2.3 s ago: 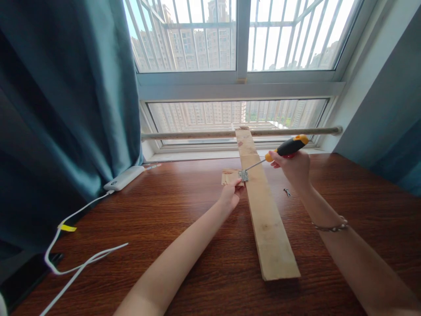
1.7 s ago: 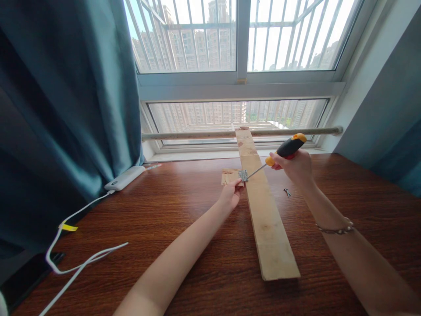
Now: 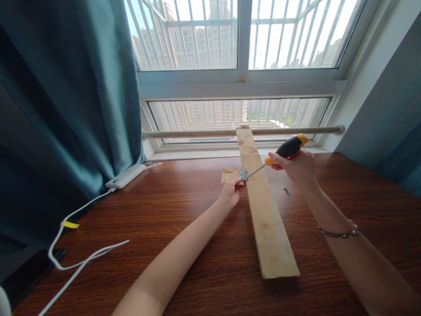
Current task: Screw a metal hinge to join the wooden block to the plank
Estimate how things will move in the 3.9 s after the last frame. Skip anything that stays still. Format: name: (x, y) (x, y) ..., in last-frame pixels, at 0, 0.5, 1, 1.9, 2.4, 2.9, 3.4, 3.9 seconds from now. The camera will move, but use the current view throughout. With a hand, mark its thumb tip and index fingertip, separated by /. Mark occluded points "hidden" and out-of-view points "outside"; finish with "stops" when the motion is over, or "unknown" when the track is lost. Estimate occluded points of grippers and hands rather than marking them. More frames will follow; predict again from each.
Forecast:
black and yellow screwdriver: (276, 157) (273, 158) (272, 159) (286, 173) (275, 189) stops
right hand: (270, 154)/(276, 157) (266, 160)/(272, 157) (265, 158)/(277, 160) (279, 165)/(284, 168) (271, 184)/(274, 180) (248, 170)/(246, 170) stops

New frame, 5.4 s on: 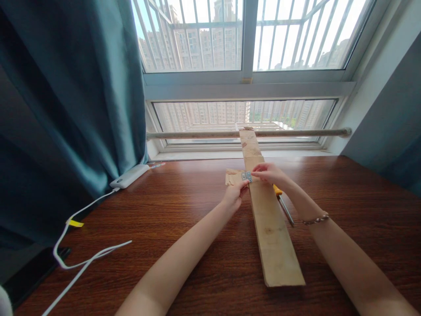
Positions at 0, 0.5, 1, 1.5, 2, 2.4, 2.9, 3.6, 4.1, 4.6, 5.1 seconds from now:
small wooden block: (234, 177) (233, 178) (234, 177) (233, 170) (216, 187) (211, 230) (220, 228) (223, 214) (225, 216) (226, 215) (223, 216)
metal hinge: (247, 176) (246, 176) (245, 176) (245, 167) (230, 187) (224, 238) (232, 239) (241, 224) (240, 235) (238, 238) (236, 238)
left hand: (249, 181)/(246, 177) (249, 182)/(249, 179) (249, 181)/(250, 178) (249, 173)/(247, 169) (235, 196)/(234, 193) (230, 240)/(230, 240) (244, 251)/(241, 240) (234, 215)/(240, 217) (239, 224)/(241, 221) (236, 224)/(242, 225) (235, 222)/(243, 214)
right hand: (251, 172)/(253, 173) (249, 181)/(251, 181) (249, 179)/(250, 180) (249, 172)/(251, 173) (235, 192)/(237, 195) (228, 251)/(231, 251) (236, 249)/(239, 251) (247, 224)/(243, 225) (244, 231)/(245, 236) (246, 234)/(246, 237) (243, 243)/(243, 238)

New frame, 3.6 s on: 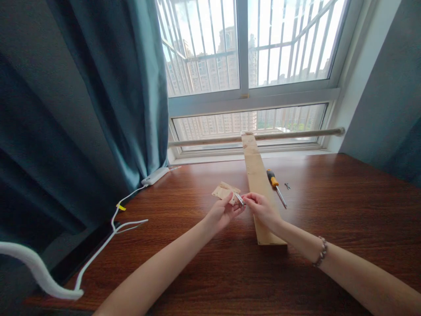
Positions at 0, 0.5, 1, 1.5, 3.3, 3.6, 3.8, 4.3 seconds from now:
small wooden block: (226, 192) (227, 194) (228, 194) (225, 194) (223, 195) (212, 190) (198, 184) (188, 191)
metal hinge: (239, 199) (238, 206) (236, 208) (234, 206) (237, 207) (223, 199) (206, 193) (199, 193)
left hand: (234, 193)/(238, 195) (237, 199)/(239, 198) (235, 200)/(239, 201) (234, 198)/(240, 193) (236, 205)/(237, 198) (222, 194)/(224, 191) (206, 185)/(209, 185) (196, 187)/(197, 186)
right hand: (242, 197)/(241, 201) (239, 199)/(242, 207) (240, 202)/(241, 206) (237, 204)/(239, 206) (266, 175)/(271, 176) unknown

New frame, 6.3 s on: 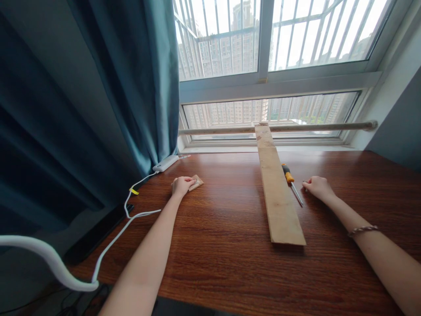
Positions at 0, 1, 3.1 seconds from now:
right hand: (304, 183)/(307, 188) (304, 183)/(308, 189) (204, 165)/(206, 167)

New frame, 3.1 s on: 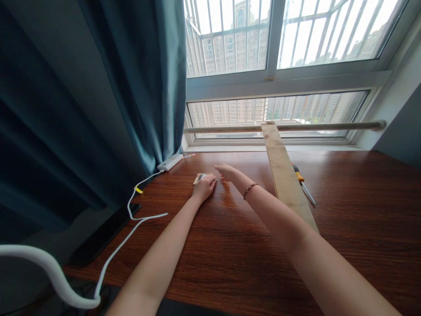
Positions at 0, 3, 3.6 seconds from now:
black and yellow screwdriver: (301, 179) (299, 177) (268, 204)
long wooden plank: (285, 180) hidden (190, 165)
right hand: (213, 164)/(213, 166) (304, 189)/(307, 194) (295, 204)/(295, 211)

